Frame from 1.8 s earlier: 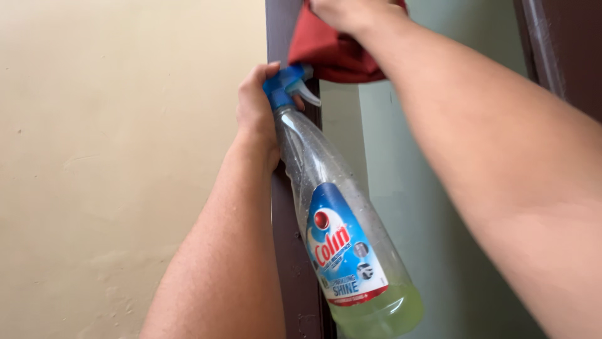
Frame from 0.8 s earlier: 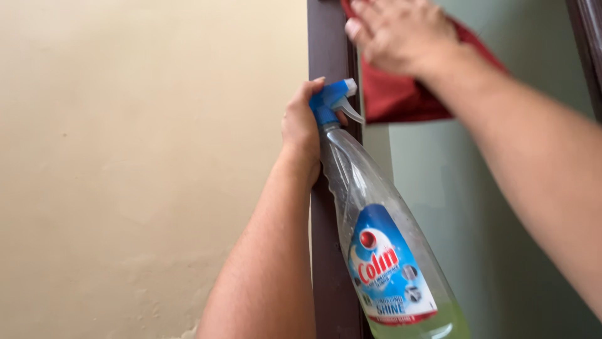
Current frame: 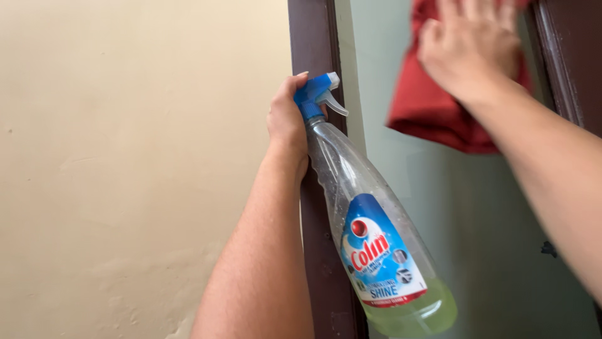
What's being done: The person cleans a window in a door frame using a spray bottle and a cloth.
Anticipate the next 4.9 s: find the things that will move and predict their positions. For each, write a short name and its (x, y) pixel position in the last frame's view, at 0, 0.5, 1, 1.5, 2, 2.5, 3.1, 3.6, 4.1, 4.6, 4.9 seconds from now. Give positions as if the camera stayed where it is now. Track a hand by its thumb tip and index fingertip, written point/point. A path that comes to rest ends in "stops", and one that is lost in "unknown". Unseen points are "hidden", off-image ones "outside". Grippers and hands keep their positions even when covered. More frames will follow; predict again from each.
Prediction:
Colin spray bottle with blue trigger: (367, 215) (347, 215) (348, 207) (340, 206) (351, 205) (357, 207) (361, 204) (360, 206) (342, 259) (349, 260) (346, 243)
red cloth: (456, 71) (413, 158) (424, 48) (423, 148) (400, 44) (397, 130) (400, 77) (451, 141) (468, 108) (499, 210) (440, 94)
left hand: (300, 74)/(315, 96) (296, 78)/(310, 92) (295, 77)/(308, 95) (294, 80)/(308, 99) (297, 74)/(308, 90) (303, 73)/(313, 92) (299, 70)/(311, 87) (300, 69)/(312, 90) (307, 119)/(323, 149) (290, 141)/(308, 162) (290, 143)/(309, 157)
right hand: (438, 25)/outside (371, 142)/(359, 106) (396, 20)/outside (376, 137)/(362, 101) (371, 23)/outside (360, 119)/(353, 84) (370, 59)/(372, 20) (417, 124)/(416, 77) (431, 89)/(446, 43) (455, 185)/(483, 136) (409, 70)/(424, 30)

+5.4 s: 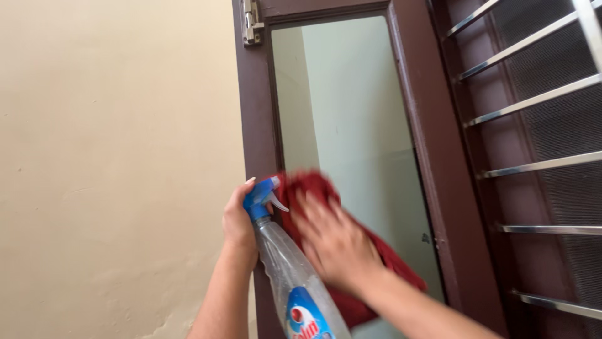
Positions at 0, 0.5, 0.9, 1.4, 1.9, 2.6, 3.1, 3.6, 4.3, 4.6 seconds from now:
Colin spray bottle with blue trigger: (293, 281) (277, 303) (286, 307) (287, 323) (291, 338) outside outside outside outside outside
red cloth: (339, 250) (392, 153) (327, 242) (392, 240) (346, 236) (390, 167) outside (392, 162) (423, 330) (359, 183)
left hand: (247, 181)/(263, 195) (265, 239)/(278, 255) (254, 237)/(267, 241) (251, 238)/(261, 241) (251, 237)/(263, 246) (267, 280)/(280, 292) (262, 276)/(276, 292) (261, 277)/(275, 284) (260, 275)/(273, 283) (263, 272)/(277, 283)
right hand: (305, 243)/(297, 213) (363, 138)/(371, 105) (296, 237)/(291, 205) (368, 243)/(341, 215) (319, 233)/(305, 203) (363, 160)/(359, 128) outside/(359, 313) (366, 155)/(366, 121) (391, 325)/(370, 287) (335, 176)/(334, 142)

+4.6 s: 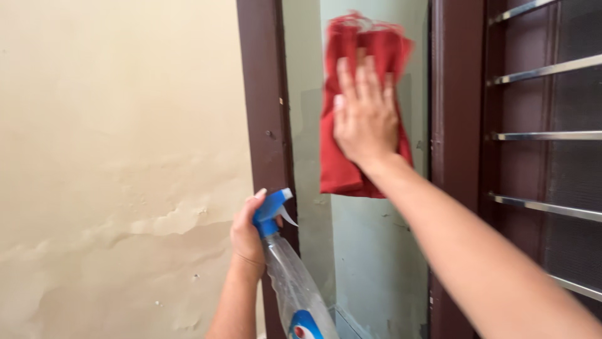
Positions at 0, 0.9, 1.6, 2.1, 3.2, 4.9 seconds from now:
Colin spray bottle with blue trigger: (296, 292) (295, 301) (290, 323) (295, 319) (289, 323) outside
red cloth: (363, 111) (383, 177) (349, 315) (375, 130) (323, 202) hidden
left hand: (257, 192)/(270, 202) (257, 201)/(269, 211) (260, 221)/(272, 226) (260, 220)/(270, 231) (256, 220)/(267, 226) (276, 285)/(276, 287)
right hand: (339, 101)/(343, 60) (363, 171)/(354, 143) (320, 317)/(309, 297) (351, 116)/(358, 81) (303, 194)/(302, 162) unknown

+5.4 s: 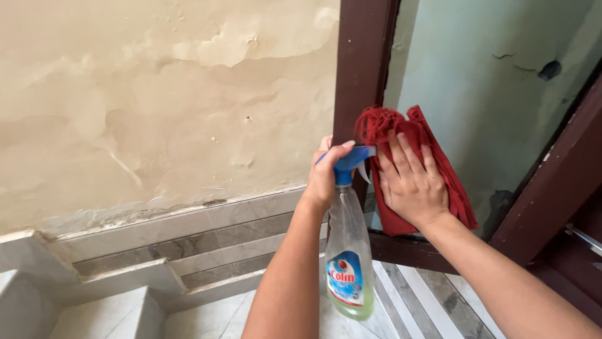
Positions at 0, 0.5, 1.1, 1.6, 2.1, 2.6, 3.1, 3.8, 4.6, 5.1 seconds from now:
Colin spray bottle with blue trigger: (348, 240) (338, 250) (339, 253) (343, 266) (345, 267) (342, 268) (341, 264) (354, 214) (358, 209) (362, 212)
red cloth: (416, 171) (476, 87) (423, 222) (448, 135) (472, 208) (426, 214) (473, 102) (486, 113) (451, 123) (506, 156)
left hand: (345, 142)/(346, 142) (352, 165)/(348, 157) (351, 170)/(348, 163) (356, 183)/(351, 180) (352, 184)/(345, 178) (351, 185)/(344, 181) (349, 183)/(341, 179) (353, 126)/(348, 122) (340, 114)/(343, 116) (340, 118)/(344, 127)
right hand: (382, 170)/(379, 142) (438, 86)/(447, 48) (393, 220)/(380, 203) (437, 130)/(432, 102) (456, 190)/(431, 174) (408, 206)/(392, 188) (451, 99)/(457, 60) (462, 113)/(478, 72) (428, 119)/(434, 82) (476, 149)/(506, 116)

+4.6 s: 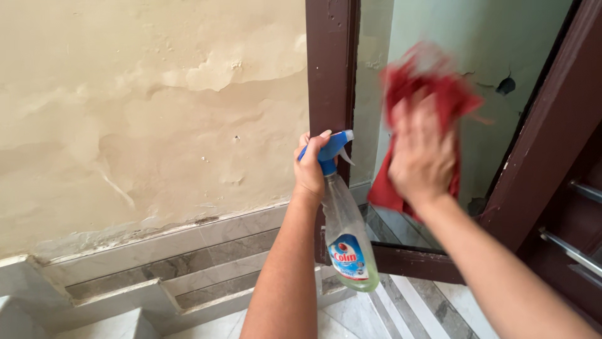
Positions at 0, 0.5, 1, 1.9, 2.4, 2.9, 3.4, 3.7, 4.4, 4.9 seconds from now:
Colin spray bottle with blue trigger: (344, 221) (347, 224) (346, 234) (340, 231) (344, 232) (341, 227) (342, 225) (345, 225) stops
red cloth: (421, 139) (473, 167) (407, 250) (384, 139) (396, 257) (388, 147) (467, 186) (450, 253) (425, 271) (374, 264)
left hand: (323, 134)/(326, 136) (322, 138)/(327, 146) (318, 141)/(325, 142) (315, 141)/(322, 146) (313, 144)/(323, 151) (313, 147)/(323, 148) (308, 144)/(318, 148) (311, 139)/(319, 146) (315, 137)/(320, 141) (314, 138)/(321, 140)
right hand: (401, 136)/(403, 104) (447, 161)/(468, 131) (375, 244)/(360, 224) (365, 139)/(366, 101) (376, 252)/(361, 235) (371, 138)/(382, 103) (446, 175)/(489, 151) (430, 240)/(468, 224) (416, 281)/(410, 257) (345, 269)/(358, 246)

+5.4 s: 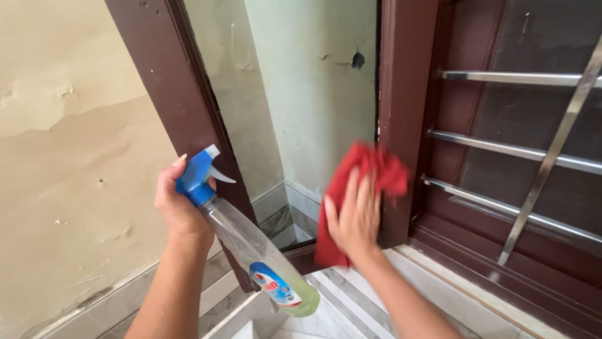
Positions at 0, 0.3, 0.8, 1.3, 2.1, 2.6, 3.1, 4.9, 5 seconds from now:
Colin spray bottle with blue trigger: (246, 243) (247, 243) (252, 239) (247, 244) (243, 243) (240, 248) (230, 234) (232, 222) (233, 222)
red cloth: (357, 202) (361, 66) (348, 220) (346, 134) (299, 204) (329, 191) outside hidden outside
left hand: (177, 163)/(192, 164) (181, 161)/(194, 163) (178, 164)/(191, 163) (180, 163)/(193, 166) (176, 158)/(191, 163) (181, 156)/(197, 163) (182, 140)/(200, 147) (178, 143)/(191, 141) (178, 143)/(191, 140)
right hand: (326, 197)/(358, 168) (326, 58)/(358, 4) (320, 213)/(345, 191) (316, 131)/(330, 92) (268, 210)/(250, 192) (307, 206)/(284, 197) outside unknown

